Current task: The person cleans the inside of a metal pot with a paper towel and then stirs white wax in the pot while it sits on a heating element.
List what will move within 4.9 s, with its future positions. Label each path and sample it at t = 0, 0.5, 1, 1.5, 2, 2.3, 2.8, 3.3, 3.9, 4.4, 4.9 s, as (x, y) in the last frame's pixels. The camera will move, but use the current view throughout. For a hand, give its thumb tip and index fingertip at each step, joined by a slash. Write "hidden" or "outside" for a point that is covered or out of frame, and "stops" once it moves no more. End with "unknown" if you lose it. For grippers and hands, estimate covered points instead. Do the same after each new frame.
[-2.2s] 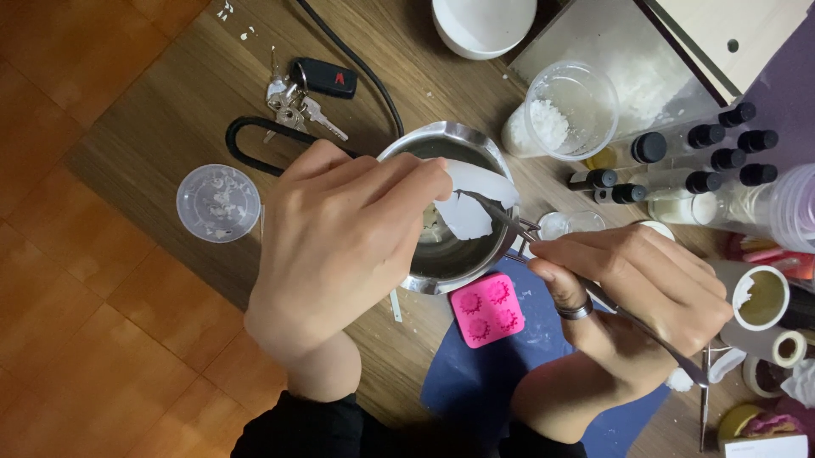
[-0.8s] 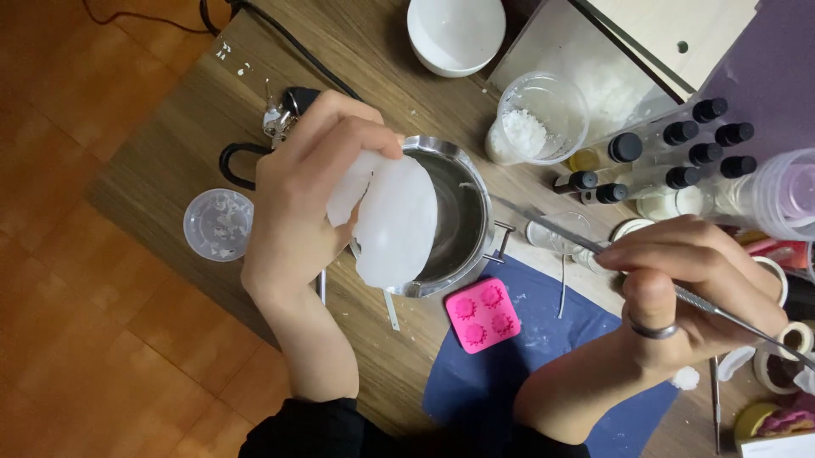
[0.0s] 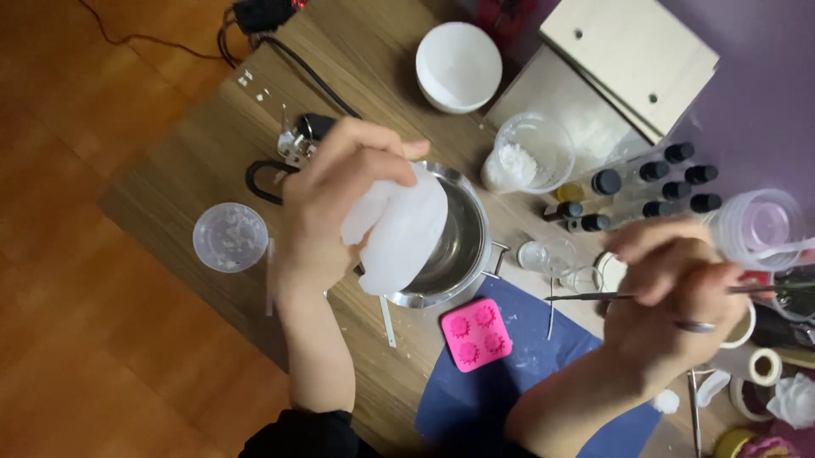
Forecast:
round white wax sheet: (399, 226) (416, 239) (418, 241) (421, 249) (442, 214) (435, 195) (436, 190) (443, 187) (446, 207) (471, 237) (457, 252)
thin metal spatula: (662, 294) (502, 227) (499, 232) (496, 237) (524, 218) (509, 212) (506, 211) (524, 219) (512, 230) (546, 260) (525, 275)
left hand: (380, 191)/(409, 188) (426, 213)/(440, 216) (418, 207)/(448, 203) (397, 200)/(446, 196) (389, 168)/(400, 124) (427, 200)/(426, 155) (429, 190)/(421, 162) (436, 207)/(425, 150) (337, 231)/(356, 160) (376, 333)/(310, 278) (418, 290)/(333, 250)
right hand: (733, 266)/(650, 299) (450, 250)/(452, 192) (438, 260)/(451, 200) (444, 252)/(451, 228) (478, 224)/(481, 213) (461, 207)/(471, 194) (458, 202)/(476, 199) (471, 209)/(484, 209) (472, 228)/(490, 228) (502, 254)/(507, 260) (479, 264)/(508, 285)

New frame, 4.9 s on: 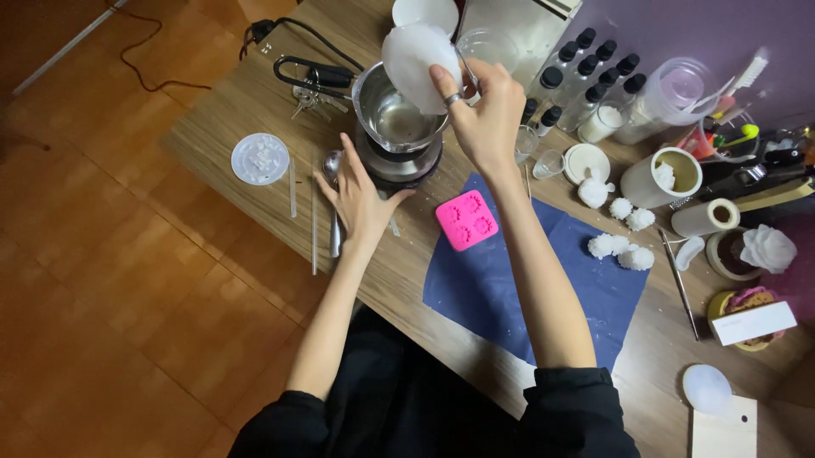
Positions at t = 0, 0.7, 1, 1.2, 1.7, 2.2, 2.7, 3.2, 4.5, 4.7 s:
steel melting pot with black handle: (400, 108) (400, 108) (400, 108) (400, 108) (400, 108) (398, 108) (395, 99) (436, 144) (542, 216) (542, 215)
round white wax sheet: (422, 67) (421, 72) (414, 77) (411, 76) (413, 75) (414, 79) (449, 65) (617, 198) (597, 352) (600, 353)
thin metal spatula: (471, 79) (470, 81) (460, 87) (456, 86) (455, 99) (482, 93) (521, 113) hidden (641, 404) (667, 399)
left hand: (415, 191)/(341, 139) (413, 196)/(338, 143) (412, 193)/(337, 147) (408, 194)/(340, 149) (323, 119)/(328, 65) (339, 104)/(335, 84) (337, 98)/(330, 84) (371, 123)/(371, 102) (471, 181)/(479, 168) (476, 184)/(482, 175)
right hand: (436, 67)/(465, 101) (436, 71)/(465, 105) (426, 79)/(438, 91) (421, 77)/(432, 86) (430, 88)/(444, 97) (446, 72)/(440, 89) (482, 65)/(470, 92) (648, 215)/(650, 228) (574, 375)/(605, 377) (607, 368)/(621, 360)

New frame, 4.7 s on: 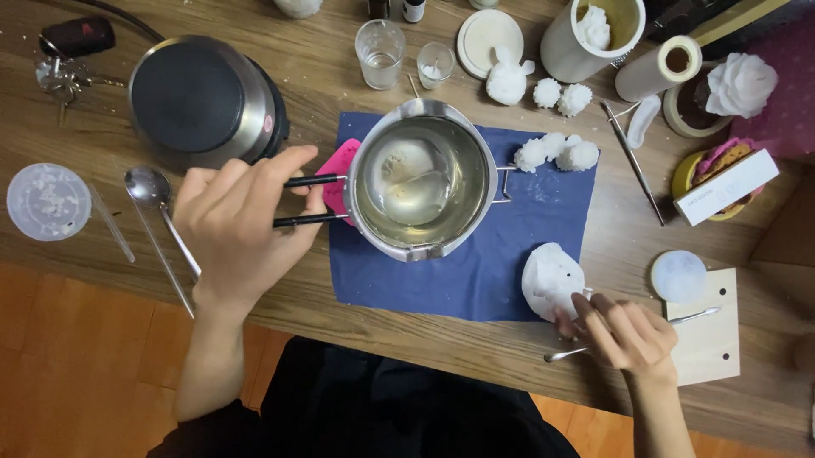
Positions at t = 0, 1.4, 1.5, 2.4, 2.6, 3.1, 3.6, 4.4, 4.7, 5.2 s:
steel melting pot with black handle: (420, 179) (465, 179) (465, 179) (468, 172) (466, 172) (467, 173) (468, 175) (474, 174) stops
thin metal spatula: (632, 333) (591, 182) (590, 184) (594, 178) (592, 178) (601, 183) (602, 185) (621, 189) stops
left hand: (307, 170)/(310, 155) (342, 178)/(377, 166) (340, 180)/(377, 166) (344, 180)/(384, 169) (370, 171)/(377, 177) (372, 175)/(382, 175) (376, 176)/(383, 180) (372, 177)/(380, 189) stops
right hand: (562, 311)/(576, 298) (539, 187)/(541, 180) (536, 187)/(541, 180) (537, 182)/(535, 174) (537, 182)/(537, 176) (537, 186)/(540, 178) (538, 191)/(542, 180) (553, 190)/(556, 181) (553, 190)/(557, 183) (553, 191)/(562, 191)

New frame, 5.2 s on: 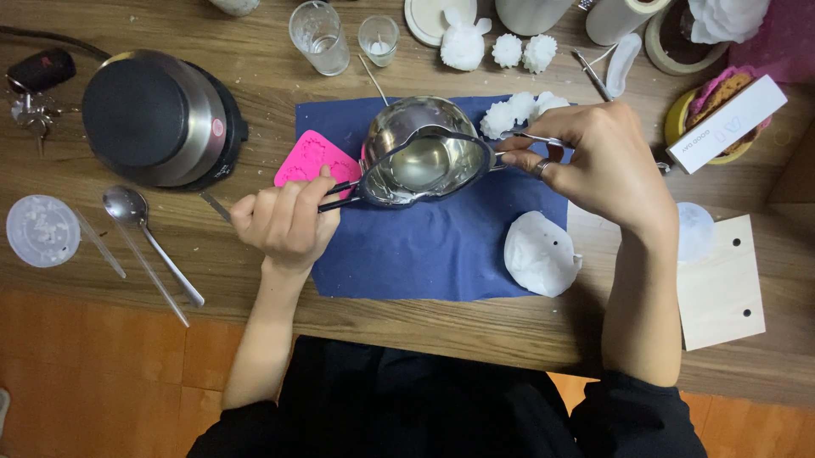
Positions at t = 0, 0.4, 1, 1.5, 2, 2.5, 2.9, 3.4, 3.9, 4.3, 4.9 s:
thin metal spatula: (578, 148) (581, 151) (583, 152) (584, 153) (584, 153) (586, 154) (586, 156) stops
right hand: (505, 158)/(515, 157) (506, 165)/(503, 153) (503, 167)/(505, 160) (506, 170)/(503, 159) (504, 171)/(505, 161) (504, 174)/(504, 162) stops

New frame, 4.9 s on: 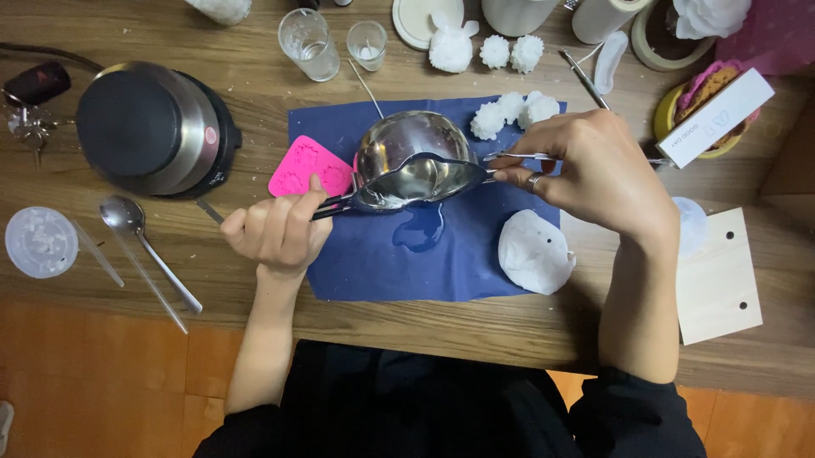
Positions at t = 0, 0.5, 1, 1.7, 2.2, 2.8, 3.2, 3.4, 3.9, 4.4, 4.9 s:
thin metal spatula: (577, 158) (577, 158) (577, 160) (576, 164) (573, 166) (572, 169) (572, 171) stops
right hand: (496, 178)/(497, 171) (496, 178)/(499, 173) (497, 182)/(508, 179) (508, 185)/(499, 182) (506, 190)/(500, 185) (500, 194)/(498, 185) (507, 194)/(498, 185) (507, 196)/(500, 188) (503, 198)/(500, 189) stops

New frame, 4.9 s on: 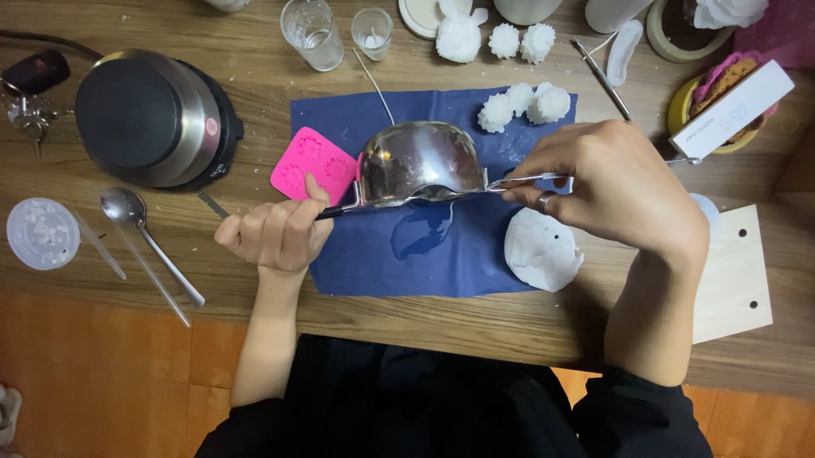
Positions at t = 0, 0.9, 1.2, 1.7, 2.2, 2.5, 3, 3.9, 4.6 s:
steel melting pot with black handle: (420, 164) (420, 164) (418, 164) (412, 167) (415, 169) (410, 170) (410, 176) stops
thin metal spatula: (582, 173) (583, 172) (581, 174) (576, 175) (581, 180) (574, 181) (578, 183) (584, 191) (585, 195)
left hand: (298, 181)/(313, 202) (293, 181)/(311, 205) (293, 180)/(313, 200) (281, 194)/(302, 207) (287, 187)/(305, 205) (289, 189)/(308, 203) (286, 191)/(309, 212) (288, 192)/(308, 215) (286, 193)/(307, 219)
right hand: (507, 196)/(507, 191) (515, 198)/(507, 191) (507, 197)/(507, 189) (513, 193)/(510, 191) (510, 198)/(506, 196) (500, 201)/(502, 197) (500, 210)/(499, 197) (507, 211)/(507, 208) (507, 214)/(508, 210)

